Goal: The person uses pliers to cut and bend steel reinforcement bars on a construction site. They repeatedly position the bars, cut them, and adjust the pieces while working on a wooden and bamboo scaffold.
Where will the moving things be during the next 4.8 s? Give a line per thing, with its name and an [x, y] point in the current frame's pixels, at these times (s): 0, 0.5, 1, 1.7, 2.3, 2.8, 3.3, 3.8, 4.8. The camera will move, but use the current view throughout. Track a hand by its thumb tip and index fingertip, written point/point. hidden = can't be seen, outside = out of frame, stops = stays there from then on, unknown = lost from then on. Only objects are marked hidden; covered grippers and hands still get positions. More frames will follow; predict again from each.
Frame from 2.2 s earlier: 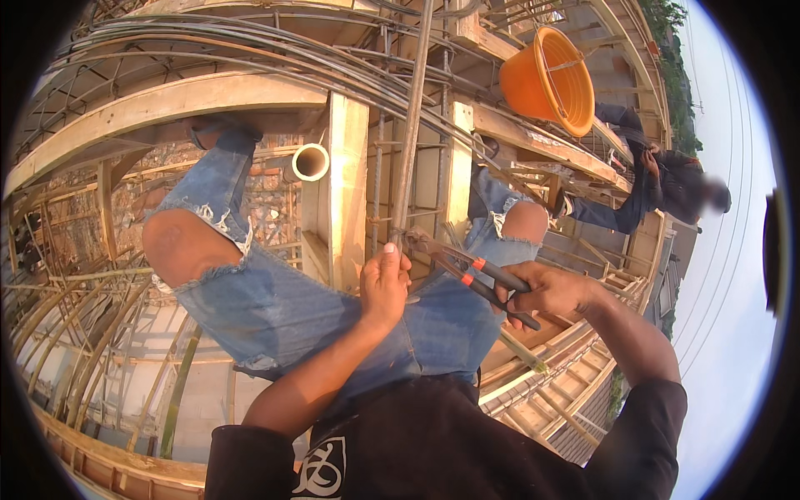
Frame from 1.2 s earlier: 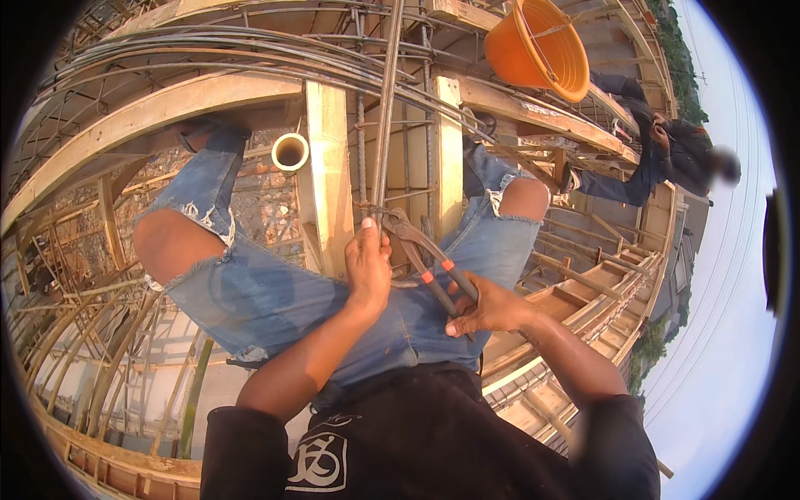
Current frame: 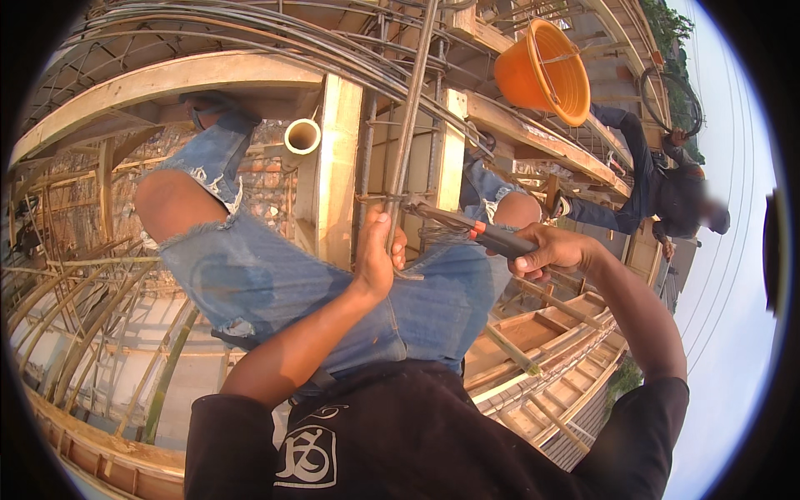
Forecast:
pliers with black and orange handles: [472, 229] [455, 242] [466, 234] [417, 258] [464, 234] [454, 244] [466, 222] [466, 219] [447, 239]
tied bundle of steel rebars: [411, 112] [404, 111] [409, 112] [389, 106] [405, 110] [413, 104] [411, 107] [408, 109] [406, 118]
left hand: [382, 213]/[398, 218] [370, 209]/[396, 217] [379, 206]/[398, 229] [365, 203]/[377, 222] [400, 205]/[412, 208] [413, 201]/[419, 211] [413, 202]/[419, 211] [373, 194]/[397, 218] [416, 220]/[410, 211]
right hand: [518, 273]/[501, 265] [501, 298]/[481, 284] [511, 299]/[510, 249] [430, 295]/[408, 294] [509, 287]/[475, 273] [463, 281]/[480, 250] [503, 250]/[494, 222] [497, 236]/[496, 214] [466, 282]/[488, 238]

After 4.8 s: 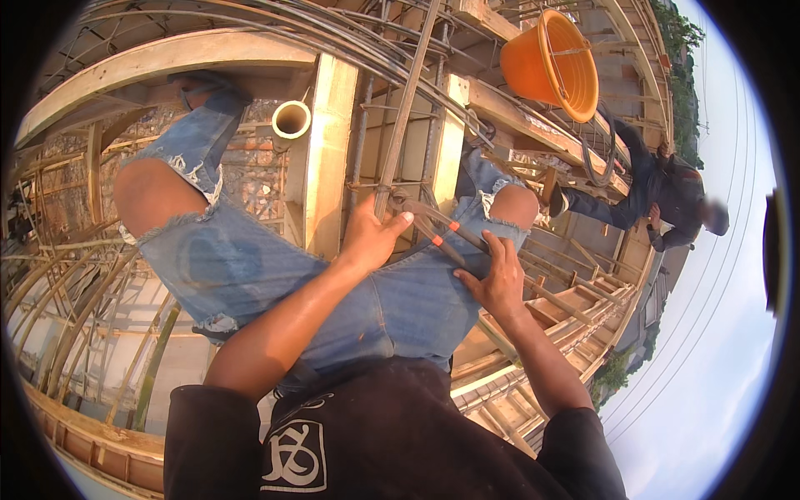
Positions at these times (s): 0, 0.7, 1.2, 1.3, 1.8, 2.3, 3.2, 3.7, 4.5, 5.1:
pliers with black and orange handles: [442, 231] [462, 216] [450, 227] [450, 225] [436, 238] [448, 239] [447, 232] [452, 220] [430, 235] [431, 213]
tied bundle of steel rebars: [406, 102] [408, 115] [399, 103] [399, 102] [389, 109] [403, 113] [394, 112] [397, 107] [395, 101] [407, 71]
left hand: [411, 211]/[405, 201] [372, 206]/[381, 175] [363, 203]/[382, 179] [370, 204]/[380, 181] [365, 203]/[369, 181] [381, 213]/[381, 182] [371, 202]/[380, 196] [368, 196]/[385, 202] [354, 191]/[374, 185] [353, 189]/[327, 160]
right hand: [460, 276]/[486, 234] [511, 253]/[499, 209] [478, 250]/[471, 252] [472, 256]/[475, 242] [470, 287]/[467, 257] [474, 289]/[473, 281] [480, 274]/[470, 251] [495, 250]/[490, 210] [458, 269]/[449, 244] [433, 272]/[425, 244]

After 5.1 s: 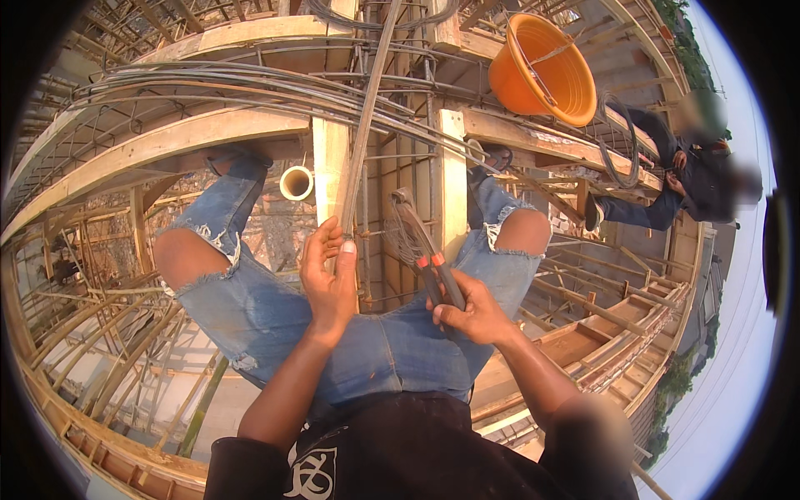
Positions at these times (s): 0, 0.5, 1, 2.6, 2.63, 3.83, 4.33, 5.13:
pliers with black and orange handles: [426, 254] [403, 274] [448, 145] [452, 158] [457, 155] [462, 152] stops
tied bundle of steel rebars: [362, 131] [380, 88] [406, 65] [406, 65] [406, 65] [340, 37] outside [678, 365]
left hand: [352, 241]/[330, 216] [365, 238]/[361, 231] [304, 230]/[307, 225] [343, 236]/[322, 209] [337, 226]/[313, 199] [322, 133]/[340, 168] [289, 157]/[318, 189] [309, 161]/[300, 155]
right hand: [437, 309]/[431, 283] [423, 326]/[420, 309] [449, 171]/[460, 161] [447, 189]/[452, 169] [481, 166]/[488, 149] [335, 327]/[357, 305] [361, 324]/[371, 281] [589, 347]/[574, 349]

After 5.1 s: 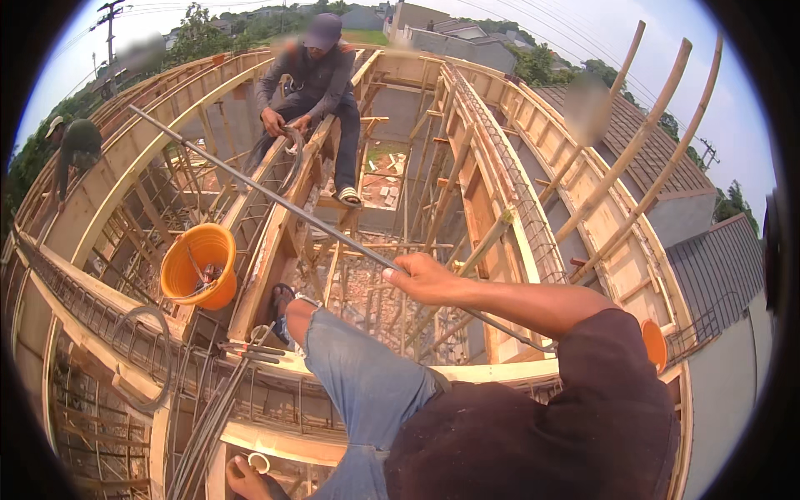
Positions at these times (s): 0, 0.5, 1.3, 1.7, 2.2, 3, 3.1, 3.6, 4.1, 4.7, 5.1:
tied bundle of steel rebars: [338, 234] [559, 299] [550, 355] [538, 293] hidden hidden hidden hidden hidden hidden hidden
hooked steel rebar: hidden hidden hidden hidden hidden hidden hidden [181, 462] [237, 498] [226, 493] [223, 495]
left hand: [242, 451]/[241, 454] [238, 444]/[229, 451] [225, 455]/[231, 462] [238, 470]/[248, 473] [233, 465]/[234, 465] [198, 440]/[203, 441] [197, 442]/[202, 442] [181, 470]/[188, 476] outside outside outside
right hand: [390, 275]/[401, 283] [561, 359]/[563, 367] [541, 387]/[545, 387] [526, 342]/[531, 337] [319, 300]/[312, 293] [220, 397]/[216, 393] [218, 401]/[215, 396] [226, 403]/[240, 394] [373, 353]/[374, 343] [218, 423]/[214, 418] [215, 423]/[212, 419]

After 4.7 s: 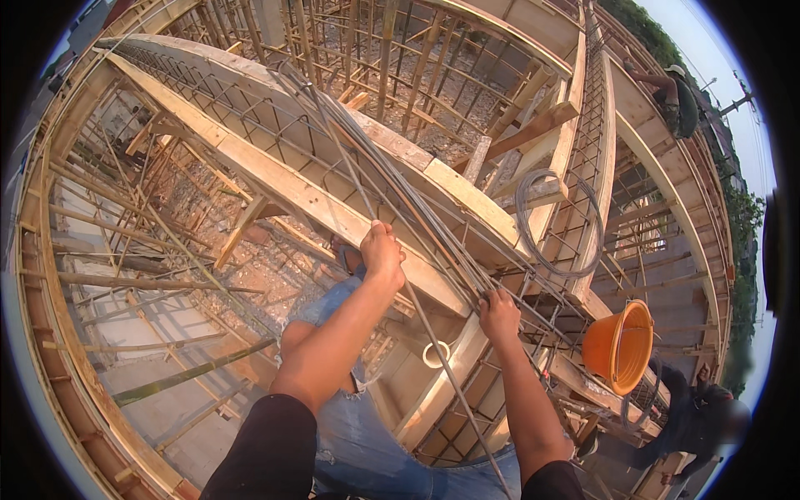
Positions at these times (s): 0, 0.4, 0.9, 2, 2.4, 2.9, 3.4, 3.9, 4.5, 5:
hooked steel rebar: [402, 278] [398, 269] [399, 282] [398, 283] [397, 279] [398, 283] [416, 330] [417, 293] [420, 278] [418, 280]
hooked steel rebar: hidden hidden hidden hidden [463, 254] [476, 230] [604, 247] [468, 293] [444, 280] [434, 281]
left hand: [373, 220]/[388, 228] [372, 222]/[387, 228] [368, 221]/[382, 227] [366, 221]/[379, 227] [366, 222]/[381, 229] [367, 219]/[383, 227] [366, 210]/[381, 219] [382, 217]/[401, 222] stops
right hand: [481, 299]/[486, 293] [479, 290]/[482, 287] [472, 277]/[476, 274] [465, 269]/[470, 267] [467, 271]/[476, 264] [480, 244]/[481, 245] [593, 78]/[568, 95] [518, 420]/[516, 418] [478, 363]/[478, 362] [469, 358]/[470, 356]

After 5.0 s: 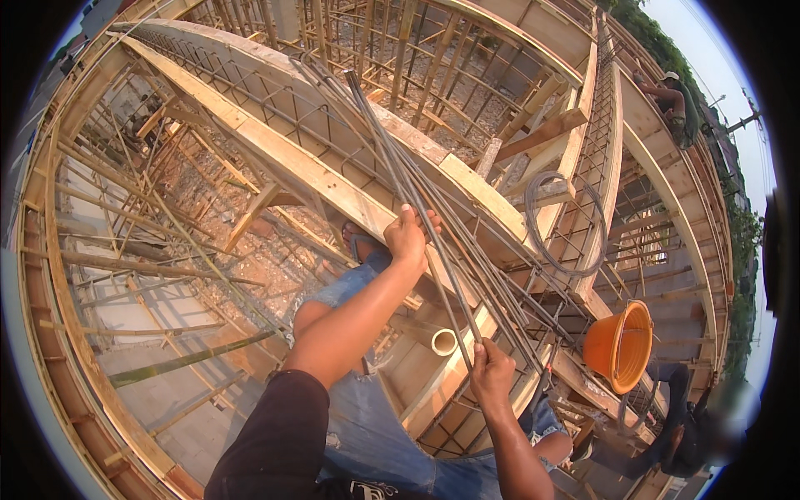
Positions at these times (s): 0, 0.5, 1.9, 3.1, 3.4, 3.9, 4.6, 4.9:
hooked steel rebar: [431, 269] [428, 276] [469, 460] [417, 465] [414, 458] [420, 455] [422, 462] [421, 462]
hooked steel rebar: [448, 269] [438, 277] [467, 464] [416, 469] [413, 463] [421, 460] stops
piece of tie wire: hidden hidden hidden hidden [621, 357] [472, 453] [434, 474] [428, 473]
left hand: [403, 205]/[422, 211] [398, 208]/[416, 216] [407, 447]/[398, 428] [399, 464]/[386, 450] [406, 463]/[395, 450] [429, 464]/[430, 441] [414, 459]/[424, 455] [412, 459]/[425, 456]
right hand: [478, 346]/[479, 345] [468, 346]/[465, 351] [422, 457]/[421, 452] [605, 358]/[606, 357] [626, 366]/[626, 368] [480, 456]/[481, 458] [454, 459]/[458, 440] [432, 464]/[424, 447]

